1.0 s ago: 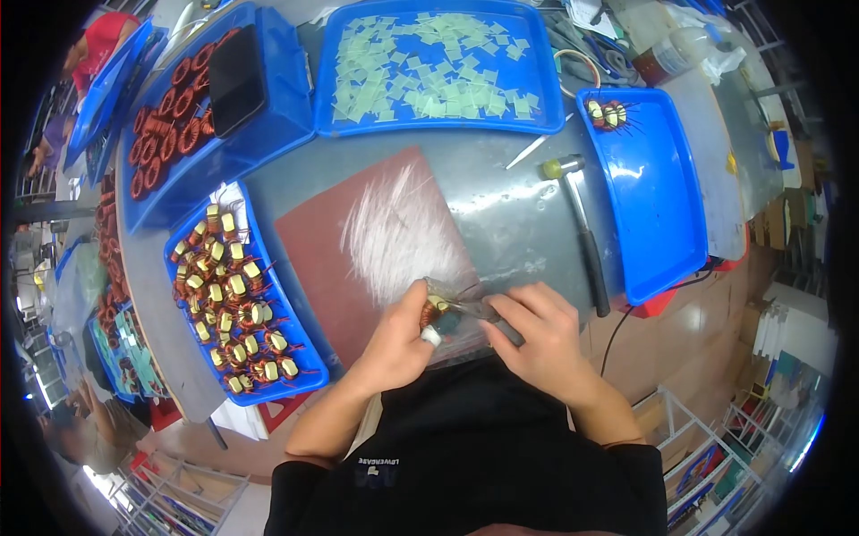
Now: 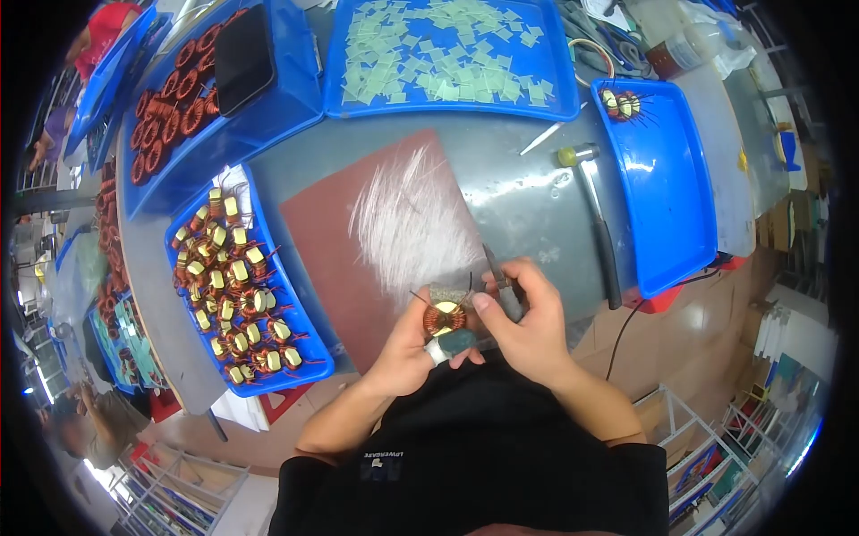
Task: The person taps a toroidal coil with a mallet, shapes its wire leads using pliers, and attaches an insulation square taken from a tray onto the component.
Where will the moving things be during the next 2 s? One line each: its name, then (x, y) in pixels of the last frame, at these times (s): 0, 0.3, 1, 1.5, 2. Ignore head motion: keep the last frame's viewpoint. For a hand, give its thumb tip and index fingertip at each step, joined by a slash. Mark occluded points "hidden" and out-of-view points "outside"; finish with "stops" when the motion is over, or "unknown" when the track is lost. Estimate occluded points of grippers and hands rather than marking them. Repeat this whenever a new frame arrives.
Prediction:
copper-wound toroidal coil: (444, 318) (421, 303) (437, 313) (365, 294) (371, 292)
dark-handled pliers: (506, 291) (482, 315) (466, 329) (538, 248) (538, 248)
left hand: (465, 334)/(465, 290) (448, 323)/(432, 280) (453, 335)/(451, 300) (391, 299)/(367, 274) (393, 292)/(377, 277)
right hand: (473, 304)/(489, 279) (488, 326)/(498, 299) (473, 342)/(472, 309) (532, 215)/(541, 182) (494, 80)/(492, 71)

